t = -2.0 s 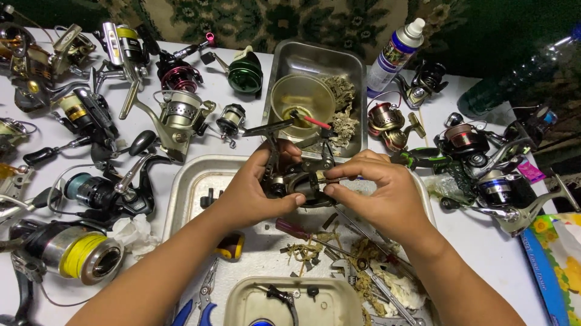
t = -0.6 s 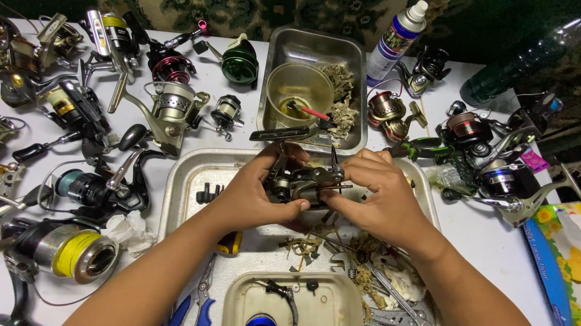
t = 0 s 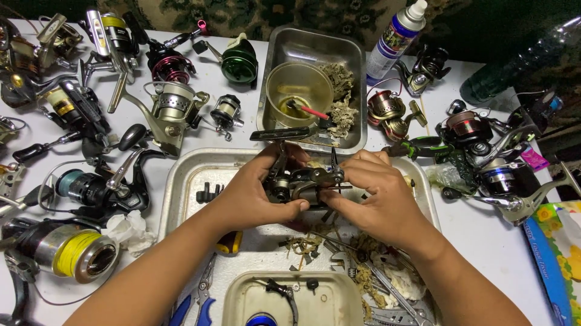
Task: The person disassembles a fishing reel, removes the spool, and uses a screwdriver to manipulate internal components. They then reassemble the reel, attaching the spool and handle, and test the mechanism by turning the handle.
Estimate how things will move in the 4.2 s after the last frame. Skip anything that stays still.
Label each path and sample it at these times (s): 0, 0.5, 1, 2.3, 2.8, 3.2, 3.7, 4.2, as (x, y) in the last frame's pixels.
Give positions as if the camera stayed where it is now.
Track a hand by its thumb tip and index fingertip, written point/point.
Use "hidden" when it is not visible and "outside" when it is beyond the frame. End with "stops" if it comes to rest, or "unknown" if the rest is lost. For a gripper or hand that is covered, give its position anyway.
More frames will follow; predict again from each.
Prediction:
dark spinning reel body: (281, 181) (281, 181) (280, 181) (281, 183) (267, 169) (259, 161) (264, 178) (271, 188)
reel rotor with bail wire: (313, 184) (313, 183) (313, 184) (312, 188) (299, 176) (299, 161) (298, 165) (304, 170)
steel ring wrench: (392, 290) (392, 290) (392, 290) (392, 290) (392, 290) (387, 281) (414, 203) (362, 215)
left hand: (302, 206)/(306, 167) (301, 206)/(304, 167) (304, 209)/(307, 167) (302, 208)/(306, 161) (293, 188)/(287, 146) (291, 180)/(277, 139) (303, 195)/(285, 157) (297, 192)/(289, 170)
right hand: (325, 193)/(324, 190) (330, 193)/(329, 191) (328, 191)/(328, 186) (321, 196)/(337, 198) (373, 210)/(376, 199) (398, 301)/(387, 269) (428, 226)/(406, 187) (350, 214)/(329, 175)

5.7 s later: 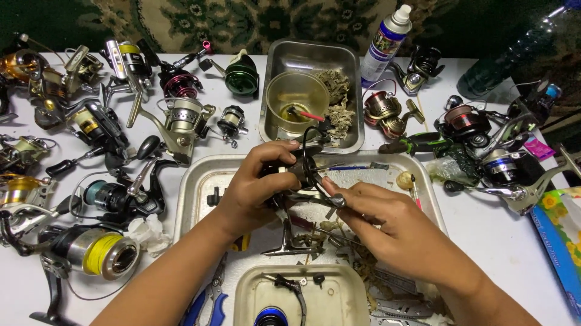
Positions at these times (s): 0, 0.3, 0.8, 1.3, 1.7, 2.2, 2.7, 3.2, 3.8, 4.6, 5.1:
dark spinning reel body: (283, 195) (282, 193) (275, 185) (278, 182) (278, 194) (276, 171) (268, 167) (278, 177) (286, 168) (275, 176) (272, 169)
steel ring wrench: (352, 209) (348, 205) (350, 197) (347, 188) (350, 208) (350, 188) (367, 166) (359, 181) (360, 188) (361, 201) (359, 201)
left hand: (301, 198)/(298, 183) (300, 201)/(294, 183) (304, 201)/(293, 166) (306, 195)/(290, 164) (303, 199)/(298, 176) (300, 183)/(296, 155) (265, 144)/(291, 149) (276, 146)/(299, 157) (289, 162)/(308, 141) (258, 145)/(289, 126) (291, 162)/(285, 146)
right hand: (345, 216)/(323, 177) (350, 210)/(322, 178) (364, 207)/(324, 180) (347, 207)/(329, 172) (343, 215)/(327, 210) (343, 196)/(326, 165) (341, 186)/(341, 162) (335, 198)/(331, 180) (335, 196)/(334, 191) stops

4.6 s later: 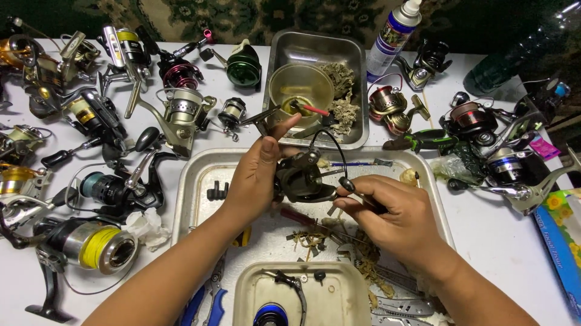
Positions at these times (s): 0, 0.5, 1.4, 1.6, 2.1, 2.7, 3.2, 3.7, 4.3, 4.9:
dark spinning reel body: (279, 172) (275, 165) (284, 167) (281, 166) (285, 173) (296, 184) (296, 179) (290, 178) (292, 184) (286, 179)
reel rotor with bail wire: (302, 177) (307, 173) (316, 158) (316, 158) (316, 163) (323, 165) (320, 163) (313, 155) (317, 161) (309, 162)
steel ring wrench: (368, 199) (366, 199) (366, 184) (360, 192) (348, 193) (346, 191) (330, 193) (338, 182) (337, 185) (332, 189)
left hand: (261, 139)/(294, 120) (295, 158)/(288, 141) (312, 183)/(300, 145) (315, 189)/(305, 146) (318, 188)/(313, 145) (277, 176)/(311, 143) (304, 183)/(312, 149) (291, 174)/(304, 140) (297, 171)/(310, 143) (318, 191)/(313, 146)
right hand: (341, 199)/(334, 190) (342, 196)/(336, 189) (358, 182)/(344, 161) (350, 190)/(333, 168) (344, 198)/(329, 166) (350, 197)/(339, 189) (341, 201)/(325, 180) (351, 192)/(338, 158) (348, 195)/(333, 171) (338, 201)/(322, 169)

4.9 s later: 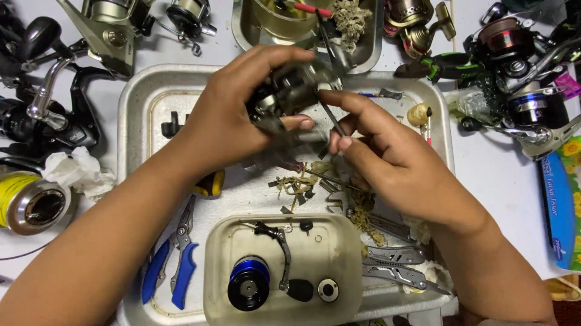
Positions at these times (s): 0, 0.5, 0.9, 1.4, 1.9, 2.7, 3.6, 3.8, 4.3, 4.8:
dark spinning reel body: (270, 109) (270, 105) (271, 108) (273, 114) (268, 100) (233, 55) (266, 117) (268, 118) (271, 120) (273, 119)
reel rotor with bail wire: (304, 83) (303, 78) (309, 78) (308, 89) (305, 75) (278, 35) (315, 100) (307, 103) (313, 101) (314, 104)
steel ring wrench: (336, 125) (345, 123) (344, 123) (334, 131) (340, 123) (419, 204) (391, 214) stops
left hand: (313, 128)/(312, 58) (312, 126)/(307, 54) (302, 110)/(311, 47) (297, 122)/(315, 62) (308, 127)/(305, 57) (282, 69)/(254, 12) (306, 133)/(308, 87) (306, 134)/(310, 85) stops
right hand: (341, 142)/(321, 96) (353, 136)/(327, 94) (347, 138)/(328, 85) (333, 146)/(313, 104) (345, 139)/(322, 94) (413, 218)/(398, 187) (327, 114)/(339, 107) (329, 112)/(334, 108) (330, 119)/(338, 114) (328, 118)/(332, 120)

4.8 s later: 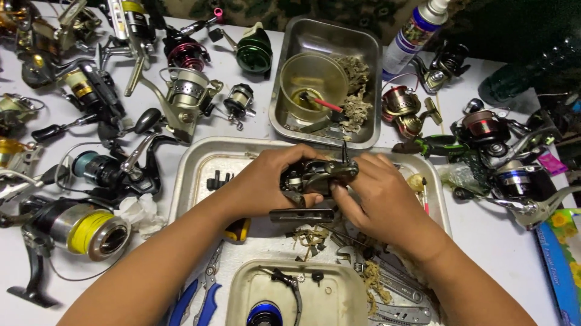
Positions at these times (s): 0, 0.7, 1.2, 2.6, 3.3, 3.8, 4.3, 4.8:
dark spinning reel body: (295, 185) (295, 185) (294, 184) (280, 169) (258, 145) (237, 132) (240, 127) (234, 139)
reel rotor with bail wire: (327, 175) (325, 176) (324, 175) (318, 163) (297, 138) (286, 125) (281, 120) (279, 128)
left hand: (320, 199)/(326, 162) (322, 203)/(326, 164) (322, 201)/(325, 163) (303, 189)/(304, 148) (293, 154)/(289, 124) (280, 134)/(274, 116) (280, 129)/(259, 156) (276, 150)/(278, 117)
right hand: (337, 185)/(340, 187) (342, 184)/(342, 186) (337, 189)/(344, 184) (375, 165)/(379, 166) (347, 283)/(341, 269) (321, 290)/(311, 284) (276, 292)/(291, 276) (277, 302)/(292, 293)

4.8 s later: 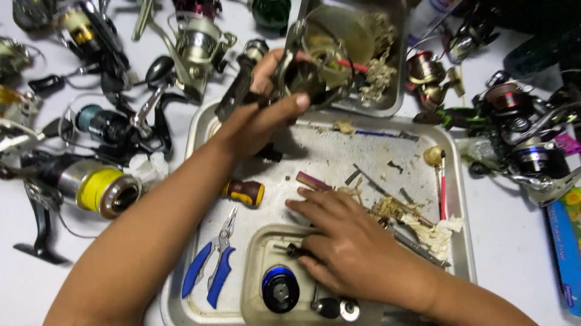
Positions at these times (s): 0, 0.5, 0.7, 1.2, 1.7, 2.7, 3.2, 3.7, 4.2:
dark spinning reel body: (259, 91) (302, 133) (329, 156) (331, 152) (336, 138) (340, 141) (337, 149) (336, 154) (335, 158)
reel rotor with bail wire: (309, 80) (354, 126) (370, 139) (370, 139) (458, 100) (441, 126) (434, 130) stops
left hand: (305, 104)/(306, 69) (344, 144)/(344, 106) (368, 166)/(365, 126) (375, 156)/(365, 101) (369, 158)/(367, 96) (364, 152)/(369, 121) (363, 160)/(367, 135) (360, 165)/(369, 142) (360, 171)/(367, 151)
right hand: (296, 263)/(309, 255) (383, 171)/(419, 125) (386, 166)/(402, 133) (392, 160)/(399, 146) (485, 135)/(490, 121) (468, 138)/(456, 132) (460, 139)/(447, 136) stops

